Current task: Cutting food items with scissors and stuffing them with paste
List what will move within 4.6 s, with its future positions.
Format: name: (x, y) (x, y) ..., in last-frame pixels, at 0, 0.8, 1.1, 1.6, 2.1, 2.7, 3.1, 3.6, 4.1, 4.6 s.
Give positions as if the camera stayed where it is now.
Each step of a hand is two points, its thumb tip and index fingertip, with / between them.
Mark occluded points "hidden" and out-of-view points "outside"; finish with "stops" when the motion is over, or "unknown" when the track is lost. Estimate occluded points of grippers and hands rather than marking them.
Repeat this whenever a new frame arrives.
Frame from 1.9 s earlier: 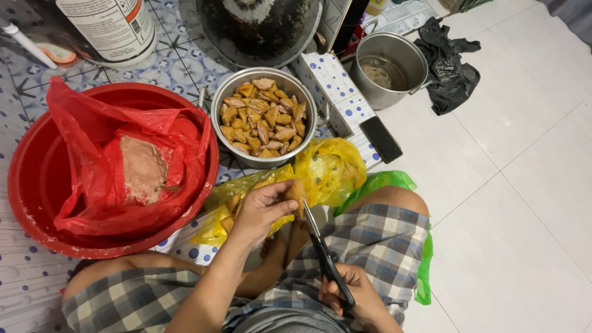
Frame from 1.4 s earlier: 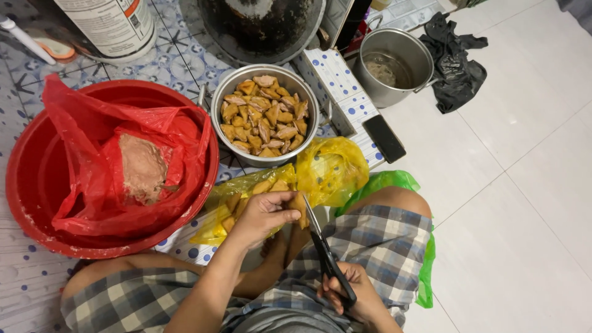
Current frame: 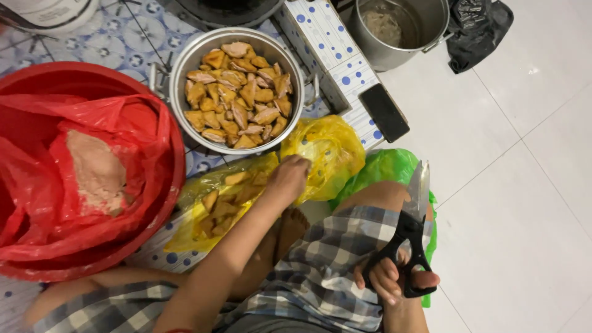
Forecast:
black-handled kitchen scissors: (409, 231) (418, 224) (396, 224) (318, 297) (291, 326) (292, 312) (296, 298) (301, 294) (304, 291) (339, 280)
fried tofu piece: hidden hidden (306, 165) (268, 201) (255, 220) (260, 224) (256, 225) (274, 232) (279, 236) (210, 198)
left hand: (297, 173)/(307, 173) (338, 158)/(340, 161) (300, 163)/(306, 151) (259, 209)/(263, 187) (246, 229)/(248, 203) (258, 238)/(257, 210) (254, 237)/(253, 208) (273, 249)/(274, 220) (276, 251)/(279, 223) (211, 210)/(207, 194)
right hand: (436, 278)/(392, 276) (446, 272)/(401, 268) (410, 262)/(393, 255) outside/(314, 329) outside outside outside outside (321, 326)/outside (370, 322)/(326, 321)

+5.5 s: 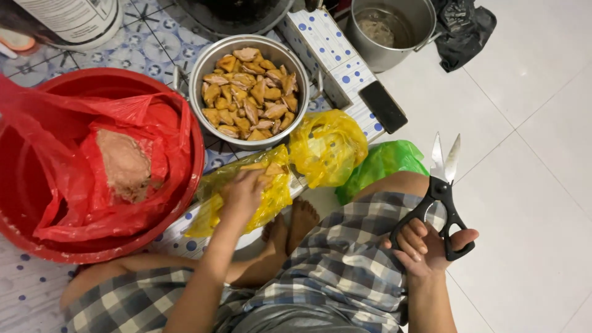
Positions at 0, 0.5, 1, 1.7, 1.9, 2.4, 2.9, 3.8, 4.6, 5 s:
black-handled kitchen scissors: (438, 194) (436, 189) (438, 189) (436, 185) (431, 185) (332, 257) (299, 277) (291, 290) (297, 282) (302, 278)
fried tofu piece: hidden hidden hidden (341, 146) (315, 158) (269, 191) (228, 210) (247, 222) (251, 214) (266, 223)
left hand: (264, 185)/(265, 174) (330, 159)/(334, 156) (357, 159)/(357, 163) (337, 153)/(338, 153) (308, 165)/(309, 157) (264, 194)/(270, 174) (230, 215)/(226, 197) (253, 225)/(252, 202) (254, 219)/(247, 198) (271, 230)/(267, 211)
right hand: (478, 235)/(423, 235) (473, 227)/(422, 229) (474, 220)/(426, 225) (470, 218)/(423, 222) (465, 220)/(416, 224) (360, 300)/(333, 288) (315, 322)/(311, 314) (318, 332)/(306, 329) (310, 315)/(310, 321) (316, 315)/(310, 316)

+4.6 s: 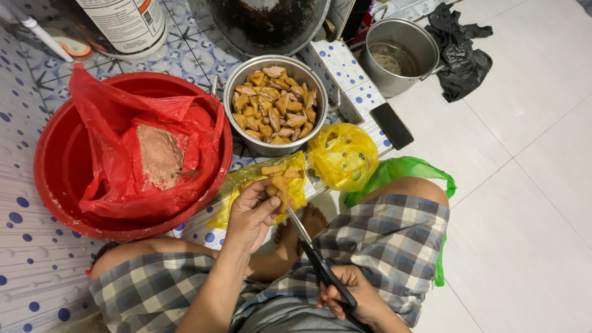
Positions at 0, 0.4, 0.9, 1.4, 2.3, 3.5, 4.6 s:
black-handled kitchen scissors: (315, 258) (321, 253) (322, 248) (365, 214) (441, 180) (453, 190) (384, 170)
fried tofu piece: (280, 191) (292, 201) (292, 211) (251, 186) hidden (237, 167) (237, 167)
left hand: (279, 201)/(274, 182) (293, 212)/(290, 196) (287, 217)/(289, 198) (253, 189)/(256, 179) (275, 178)/(277, 170) (358, 177)/(361, 176) (325, 195)/(330, 182)
right hand: (328, 286)/(326, 296) (334, 283)/(326, 290) (340, 276)/(334, 288) (392, 253)/(362, 249) (469, 218)/(420, 217) (446, 216)/(443, 223) (351, 206)/(365, 195)

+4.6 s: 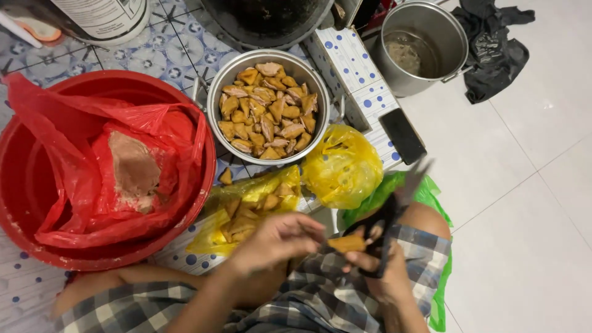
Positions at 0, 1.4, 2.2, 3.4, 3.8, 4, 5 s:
black-handled kitchen scissors: (390, 215) (444, 196) (441, 207) (435, 201) (344, 231) (325, 249) outside
fried tofu piece: (347, 243) (403, 234) (397, 241) (390, 229) (325, 260) (290, 274) (236, 247)
left hand: (315, 250)/(323, 233) (238, 178)/(239, 182) (258, 225)/(280, 213) (298, 203)/(295, 187) (326, 275)/(329, 244) (287, 283)/(288, 263) (238, 263)/(231, 246)
right hand: (347, 256)/(364, 242) (402, 246)/(412, 223) (396, 255)/(415, 232) (390, 243)/(409, 224) (331, 270)/(334, 260) (310, 291)/(313, 280) outside

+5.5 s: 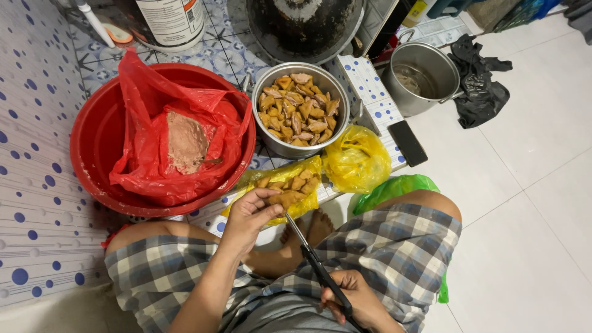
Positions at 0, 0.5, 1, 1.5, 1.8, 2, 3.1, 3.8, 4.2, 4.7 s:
black-handled kitchen scissors: (313, 259) (316, 259) (321, 248) (384, 196) (509, 155) (368, 188) (392, 159) (384, 164) stops
fried tofu piece: (286, 199) (286, 198) (295, 205) (195, 151) (125, 141) (248, 222) (242, 206) (238, 165) (232, 154) (226, 158)
left hand: (282, 210)/(279, 195) (284, 208)/(279, 198) (296, 215)/(291, 204) (188, 157)/(194, 162) (130, 146)/(121, 142) (245, 221)/(247, 215) (237, 208)/(243, 197) (243, 174)/(239, 159) (235, 166)/(229, 146) (222, 163)/(222, 151)
right hand: (318, 290)/(326, 300) (332, 294)/(324, 294) (326, 278)/(328, 288) (399, 231)/(376, 223) (501, 153)/(474, 160) (364, 195)/(364, 187) (386, 168)/(396, 172) (299, 153)/(298, 135) (231, 157)/(233, 148) (236, 161)/(223, 149)

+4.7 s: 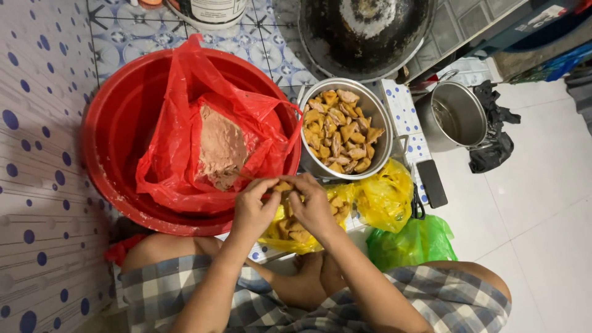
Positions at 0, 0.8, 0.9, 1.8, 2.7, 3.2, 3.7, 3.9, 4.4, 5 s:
fried tofu piece: (282, 187) (232, 167) (231, 169) (207, 152) (200, 149) (219, 152) (217, 154) (201, 148) (195, 142) (196, 142)
small metal spoon: (244, 176) hidden hidden (231, 166) (246, 152) (241, 154) (245, 163) (250, 161) (236, 140) (238, 163)
left hand: (276, 191)/(279, 178) (228, 167)/(227, 161) (228, 169)/(226, 163) (208, 156)/(202, 151) (199, 153)/(195, 146) (215, 155)/(214, 152) (207, 159)/(208, 159) (195, 158)/(197, 156) (197, 147)/(188, 142) (196, 146)/(190, 142)
right hand: (292, 192)/(281, 176) (241, 164)/(234, 157) (242, 163)/(234, 156) (250, 165)/(253, 172) (274, 158)/(268, 157) (267, 176)/(257, 164) (276, 184)/(261, 173) (285, 181)/(269, 169) (254, 149)/(246, 144) (253, 157)/(256, 161)

